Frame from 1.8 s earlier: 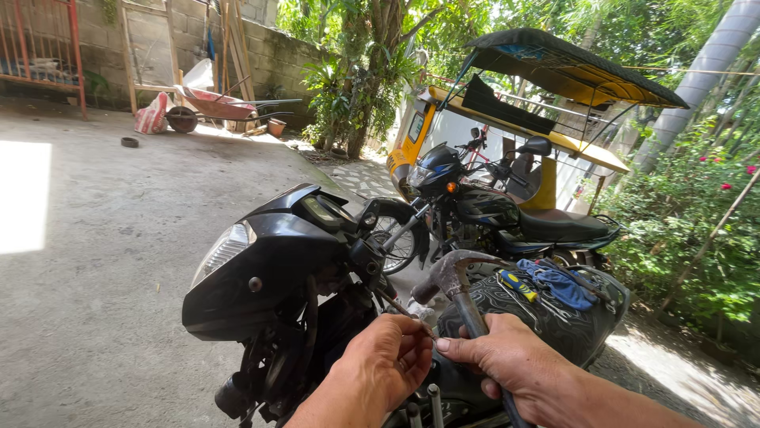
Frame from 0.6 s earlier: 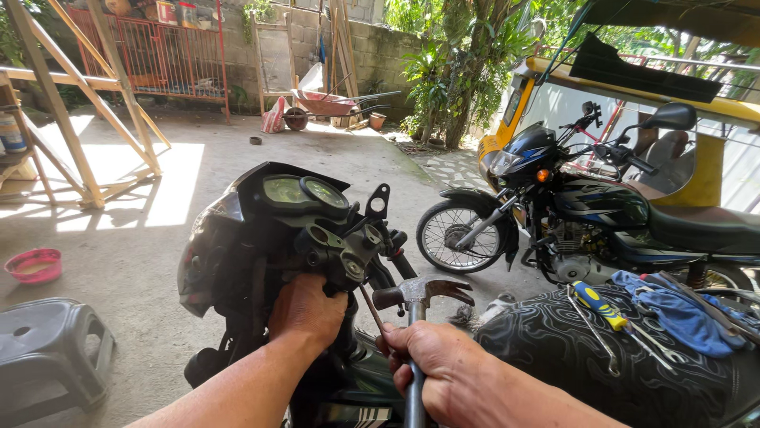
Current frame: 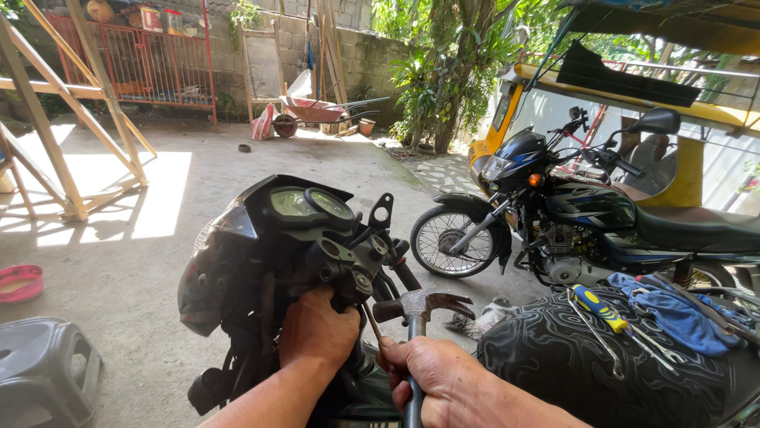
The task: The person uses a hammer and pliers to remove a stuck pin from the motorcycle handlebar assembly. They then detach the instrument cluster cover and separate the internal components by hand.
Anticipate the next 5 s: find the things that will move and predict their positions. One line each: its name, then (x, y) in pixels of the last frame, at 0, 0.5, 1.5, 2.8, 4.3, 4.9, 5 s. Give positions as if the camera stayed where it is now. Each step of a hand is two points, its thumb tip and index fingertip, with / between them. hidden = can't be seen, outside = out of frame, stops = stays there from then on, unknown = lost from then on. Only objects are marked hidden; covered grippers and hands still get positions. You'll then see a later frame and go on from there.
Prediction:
left hand: (353, 305)/(341, 297) (352, 302)/(343, 295) (359, 305)/(347, 297) (364, 305)/(343, 291) (355, 301)/(347, 296) (355, 310)/(357, 307) (353, 312)/(352, 302)
right hand: (385, 340)/(385, 352) (384, 339)/(385, 349) (388, 343)/(391, 356) (395, 345)/(400, 356) stops

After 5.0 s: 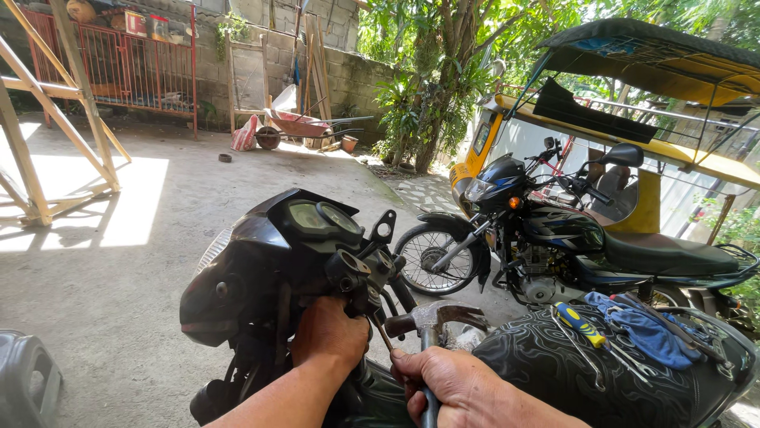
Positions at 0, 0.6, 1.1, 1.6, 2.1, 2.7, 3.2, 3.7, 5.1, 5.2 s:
left hand: (359, 321)/(356, 311) (360, 306)/(342, 305) (369, 315)/(351, 311) (361, 320)/(356, 317) (369, 308)/(348, 306) (365, 313)/(353, 303) (362, 319)/(363, 333) (368, 315)/(343, 308) (362, 314)/(342, 310) (356, 323)/(358, 334)

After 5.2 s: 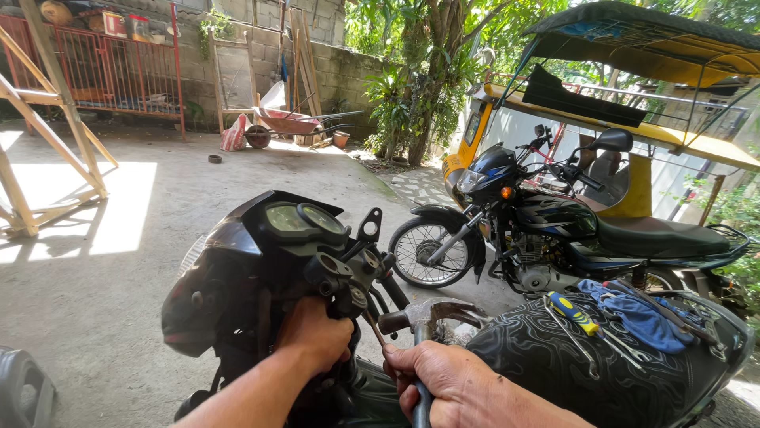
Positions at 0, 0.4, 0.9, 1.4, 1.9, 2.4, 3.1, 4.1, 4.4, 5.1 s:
claw hammer: (422, 339) (421, 339) (423, 339) (426, 339) (424, 340) (433, 342) (416, 345) (418, 352) (419, 352) (451, 337)
thin metal punch rod: (378, 334) (377, 337) (378, 336) (380, 336) (379, 336) (393, 347) (378, 348) (379, 350) (378, 354) (324, 352)
left hand: (345, 323)/(348, 334) (360, 312)/(339, 304) (350, 318)/(339, 309) (345, 329)/(347, 329) (355, 317)/(333, 304) (357, 318)/(345, 308) (350, 322)/(340, 317) (361, 328)/(330, 316) (342, 338)/(334, 346) (343, 322)/(345, 338)
right hand: (388, 347)/(395, 359) (387, 348)/(393, 359) (391, 351)/(397, 358) (392, 354)/(397, 359) (389, 352)/(396, 361) (399, 358)/(394, 366) (386, 357)/(379, 370) (380, 362)/(377, 376) (384, 367)/(379, 381) (433, 355)/(438, 361)

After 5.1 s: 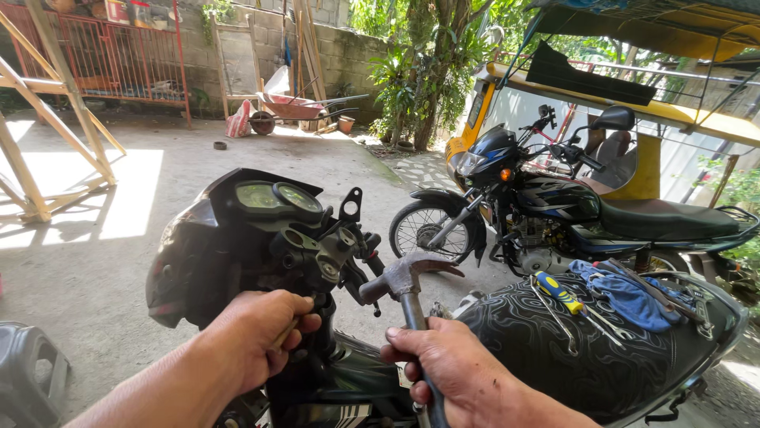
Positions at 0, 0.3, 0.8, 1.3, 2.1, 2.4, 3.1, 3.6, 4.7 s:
claw hammer: (413, 316) (404, 313) (407, 318) (415, 323) (390, 335) (387, 334) (372, 293) (282, 190) (173, 218)
thin metal punch rod: (286, 332) (274, 321) (297, 333) (276, 320) (272, 326) (269, 336) (225, 296) (255, 290) (269, 287)
left hand: (307, 303)/(308, 319) (293, 298)/(296, 306) (325, 320)/(314, 325) (297, 300)/(293, 310) (297, 303)/(297, 314) (297, 308)/(296, 321) (263, 307)/(282, 293) (291, 283)/(298, 297) (295, 285)/(282, 302)
right hand: (394, 335)/(400, 341) (385, 333)/(390, 341) (393, 343)/(402, 360) (405, 346)/(412, 360) (385, 363)/(390, 368) (382, 364)/(388, 369) (378, 324)/(390, 337) (305, 212)/(326, 215) (189, 230)/(185, 208)

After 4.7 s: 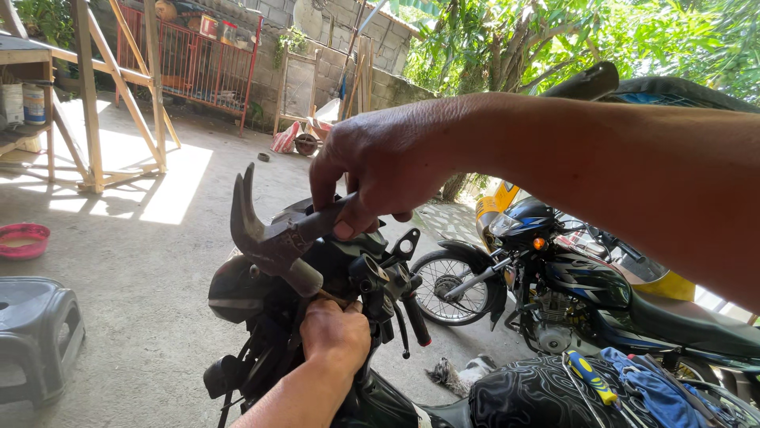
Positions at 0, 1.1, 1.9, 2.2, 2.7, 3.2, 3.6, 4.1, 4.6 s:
claw hammer: (318, 226) (374, 242) (397, 258) (402, 264) (404, 268) (429, 279) (423, 274) (430, 272) (413, 312)
left hand: (359, 302)/(341, 315) (370, 312)/(360, 325) (373, 312)/(365, 328) (373, 313)/(368, 323) (374, 310)/(369, 317) (370, 309)/(366, 317) (368, 312)/(367, 322) (366, 319)/(370, 327) (364, 315)/(376, 322)
right hand: (335, 239)/(323, 218) (395, 263)/(379, 238) (413, 286)/(401, 257) (418, 292)/(408, 268) (420, 299)/(410, 274) (444, 311)/(429, 284) (434, 311)/(425, 285) (434, 296)/(433, 278) (409, 347)/(418, 321)

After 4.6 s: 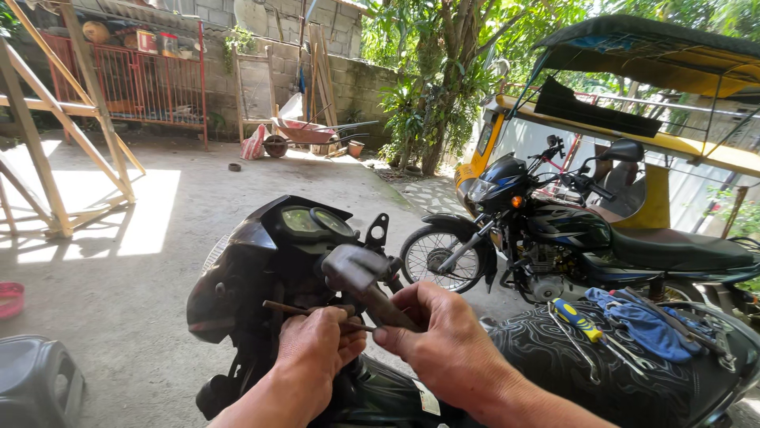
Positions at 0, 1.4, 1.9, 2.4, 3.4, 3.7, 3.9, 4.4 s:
claw hammer: (378, 302) (330, 347) (335, 351) (340, 360) (340, 367) (339, 366) (338, 363) (333, 362)
thin metal punch rod: (306, 313) (254, 301) stops
left hand: (340, 312)/(353, 317) (320, 296)/(329, 309) (324, 298)/(335, 312) (325, 305)/(334, 319) stops
right hand: (377, 336)/(385, 309) (345, 306)/(343, 312) (345, 308)/(346, 312) (344, 306)/(347, 313) (348, 308)/(345, 303) (343, 307)/(345, 310) (349, 309)/(342, 303) (346, 307)/(342, 300)

